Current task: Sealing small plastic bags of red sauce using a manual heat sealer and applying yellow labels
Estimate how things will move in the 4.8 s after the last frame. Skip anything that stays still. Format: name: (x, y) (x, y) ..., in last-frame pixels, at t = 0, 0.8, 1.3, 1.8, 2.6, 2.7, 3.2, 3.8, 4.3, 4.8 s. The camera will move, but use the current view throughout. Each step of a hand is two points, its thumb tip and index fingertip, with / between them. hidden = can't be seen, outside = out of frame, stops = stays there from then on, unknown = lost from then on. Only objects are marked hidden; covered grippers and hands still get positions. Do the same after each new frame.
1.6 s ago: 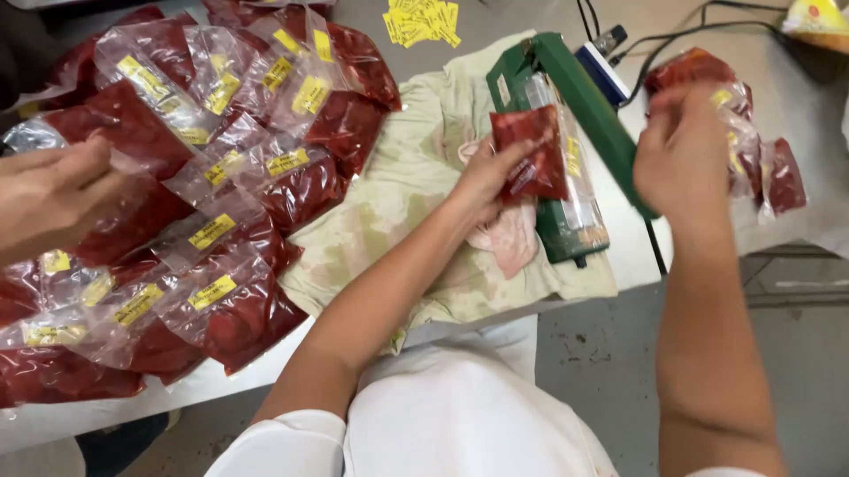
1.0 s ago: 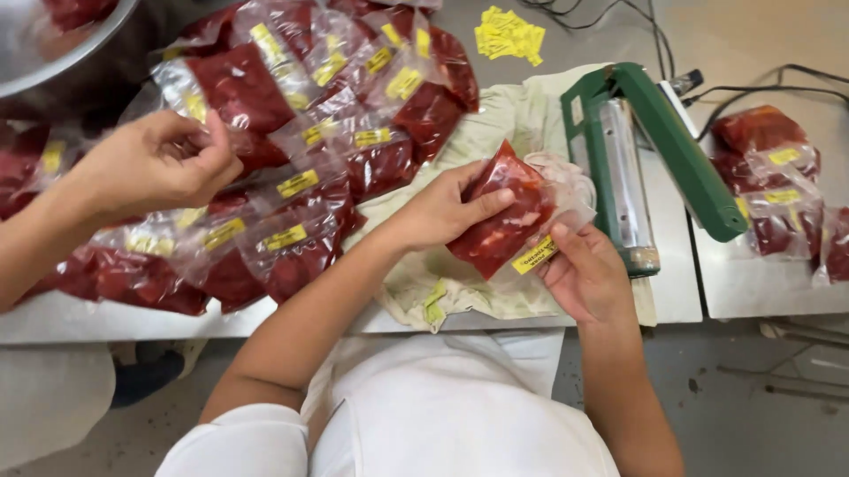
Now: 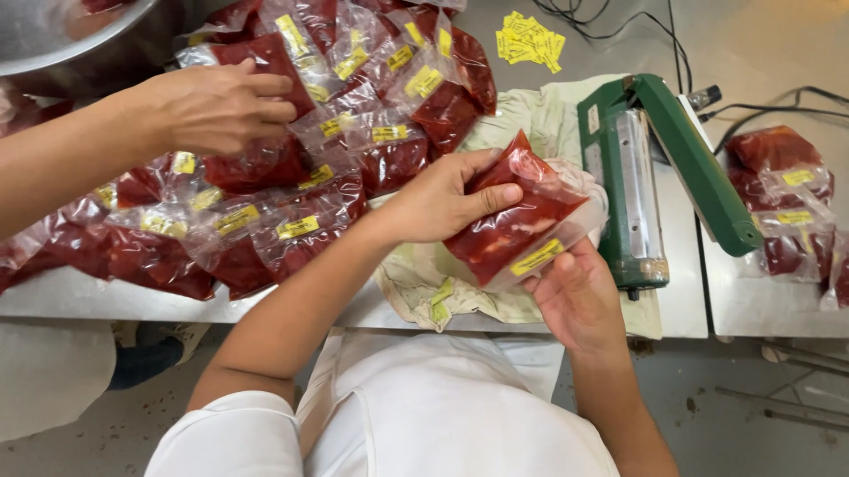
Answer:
red sauce bag with yellow label: (520, 216) (472, 171) (393, 82) stops
unlabelled red sauce bag: (257, 162) (247, 148) (284, 153) (437, 221) (464, 242) (466, 244) (463, 241) hidden hidden (464, 235)
pink stained rag: (584, 192) (584, 192) (584, 192) (584, 192) (584, 192) (584, 192) (551, 238) (391, 284) (420, 287) (477, 271)
left hand: (525, 196)/(531, 187) (208, 110)/(183, 80) (237, 117)/(237, 122) (409, 198)/(408, 195) (431, 225)/(439, 231) (430, 228)/(440, 237) (429, 225)/(432, 227) (433, 237)/(429, 233) (428, 237)/(432, 238) (435, 230)/(441, 233)
right hand: (560, 251)/(541, 220) (482, 153)/(485, 158) (311, 172)/(322, 91) (482, 206)/(475, 205) (506, 235)/(501, 239) (506, 237)/(500, 240) (562, 211)/(568, 191) (421, 278)/(404, 194) (456, 259)/(468, 242) (533, 247)/(526, 228)

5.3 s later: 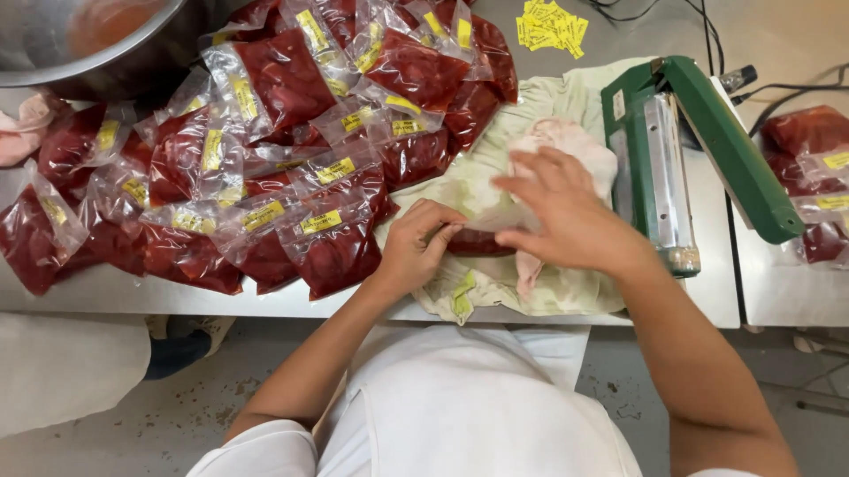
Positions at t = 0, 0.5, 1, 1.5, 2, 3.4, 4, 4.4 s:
unlabelled red sauce bag: (478, 238) (559, 252) (638, 196) (641, 165) (645, 166) stops
left hand: (458, 222)/(465, 222) (509, 231)/(555, 232) (637, 191)/(622, 184) (665, 152)/(602, 145) (665, 156)/(608, 148) (665, 162)/(611, 151) (674, 163)/(620, 153) (674, 158)/(625, 156)
right hand: (496, 246)/(499, 185) (609, 242)/(612, 256) (714, 191)/(708, 197) (705, 160)/(694, 165) (697, 131)/(694, 145) (707, 162)/(697, 165) (730, 197)/(711, 187) (736, 180)/(714, 171)

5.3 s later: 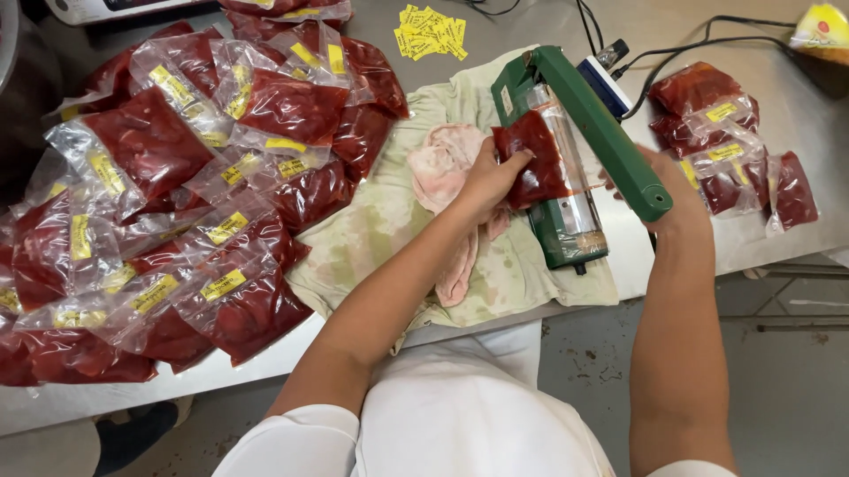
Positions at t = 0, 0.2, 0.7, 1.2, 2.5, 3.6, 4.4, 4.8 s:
unlabelled red sauce bag: (539, 159) (536, 160) (544, 166) (538, 164) (524, 157) (372, 261) stops
pink stained rag: (446, 172) (446, 172) (446, 172) (446, 172) (446, 172) (463, 207) (457, 252) (449, 270)
left hand: (530, 151)/(513, 142) (533, 150)/(515, 145) (542, 159)/(520, 150) (541, 157)/(514, 147) (523, 133)/(513, 129) (319, 277)/(313, 267) (327, 286)/(318, 274) (392, 323)/(395, 318)
right hand: (622, 166)/(603, 156) (592, 136)/(583, 137) (672, 103)/(670, 89) (607, 186)/(609, 169) (660, 141)/(658, 114) (480, 161)/(487, 141) (488, 225)/(459, 206) (433, 285)/(404, 266)

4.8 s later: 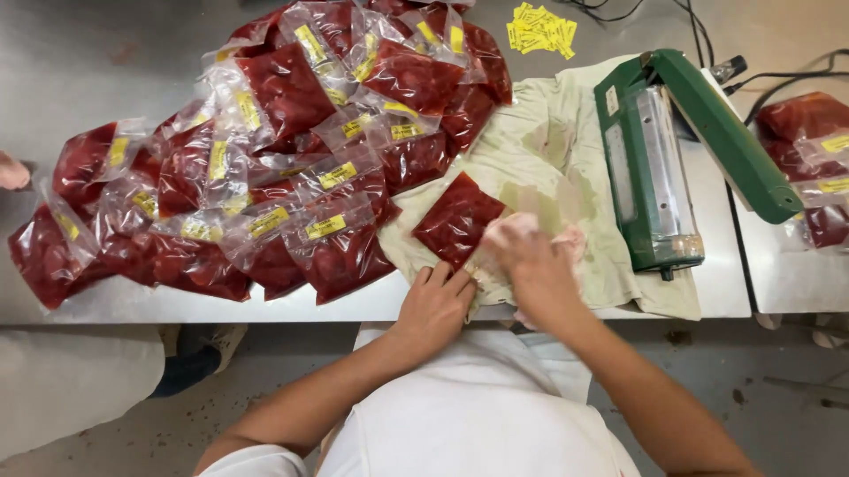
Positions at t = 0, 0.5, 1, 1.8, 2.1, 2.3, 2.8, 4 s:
unlabelled red sauce bag: (464, 225) (464, 225) (480, 224) (464, 230) (451, 236) (486, 236) (652, 232) (639, 162)
pink stained rag: (537, 248) (591, 211) stops
left hand: (466, 293)/(469, 290) (471, 274)/(468, 273) (452, 203)/(449, 197) (436, 214)/(435, 206) (435, 221)/(440, 214) (426, 209)/(446, 191) (633, 218)/(627, 214) (637, 163)/(620, 154)
right hand: (510, 265)/(485, 243) (509, 286)/(496, 232) (490, 204)/(500, 207) (506, 235)/(504, 207) (463, 231)/(465, 230) (517, 232)/(519, 235) (709, 214)/(708, 239) (753, 124)/(759, 105)

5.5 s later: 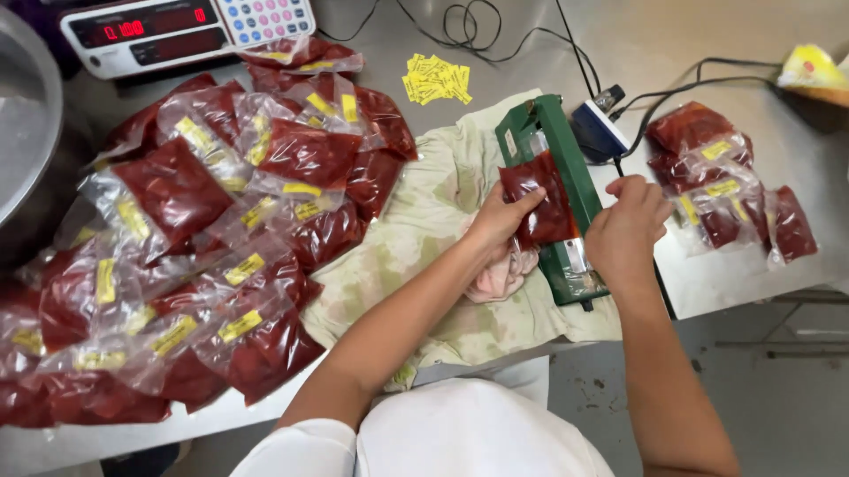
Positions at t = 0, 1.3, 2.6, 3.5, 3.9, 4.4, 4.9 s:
unlabelled red sauce bag: (540, 200) (417, 293) (411, 299) (397, 293) (398, 298) stops
pink stained rag: (501, 274) (475, 263) (441, 295) (431, 330) (478, 321) (504, 330) (493, 333)
green heat sealer with lever arm: (557, 196) (568, 210) stops
left hand: (551, 186)/(532, 180) (411, 299)/(417, 263) (406, 277)/(409, 266) (402, 350)/(402, 349) (435, 359)/(426, 349) (427, 349)/(423, 339) (428, 337)/(423, 340)
right hand: (612, 217)/(615, 199) (475, 269)/(466, 241) (458, 302)/(431, 283) (434, 371)/(413, 363) (502, 340)/(496, 319) (492, 319)/(493, 305) (451, 351)/(436, 336)

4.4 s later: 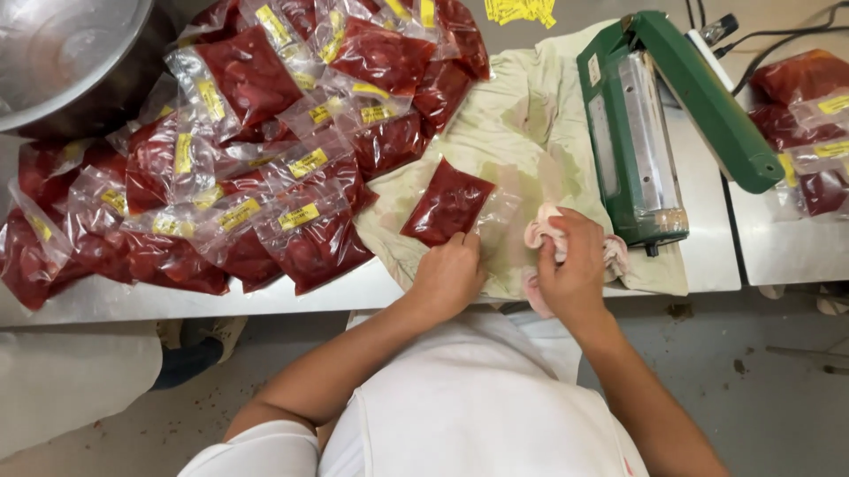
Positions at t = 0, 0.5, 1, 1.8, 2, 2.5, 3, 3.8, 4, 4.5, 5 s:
unlabelled red sauce bag: (455, 208) (454, 206) (452, 203) (449, 212) (451, 211) (451, 211) (451, 211) (454, 215) (462, 217) (513, 213) (631, 137)
pink stained rag: (560, 249) (547, 251) (542, 245) (530, 241) (525, 242) (529, 243) (542, 230) (533, 189) (582, 164) stops
left hand: (474, 265)/(470, 256) (478, 249)/(471, 253) (459, 242)/(452, 245) (442, 288)/(455, 264) (444, 291)/(460, 265) (442, 287)/(455, 265) (442, 290)/(454, 264) (419, 212)/(403, 186) (439, 204)/(429, 207) (479, 209)/(473, 192) (622, 140)/(607, 107)
right hand: (548, 237)/(552, 222) (498, 269)/(485, 252) (485, 261)/(472, 243) (502, 274)/(476, 269) (504, 275)/(472, 265) (505, 268)/(469, 267) (508, 231)/(491, 204) (546, 197)/(564, 150) (514, 211)/(525, 196) (546, 233)/(550, 242) (701, 150)/(694, 164)

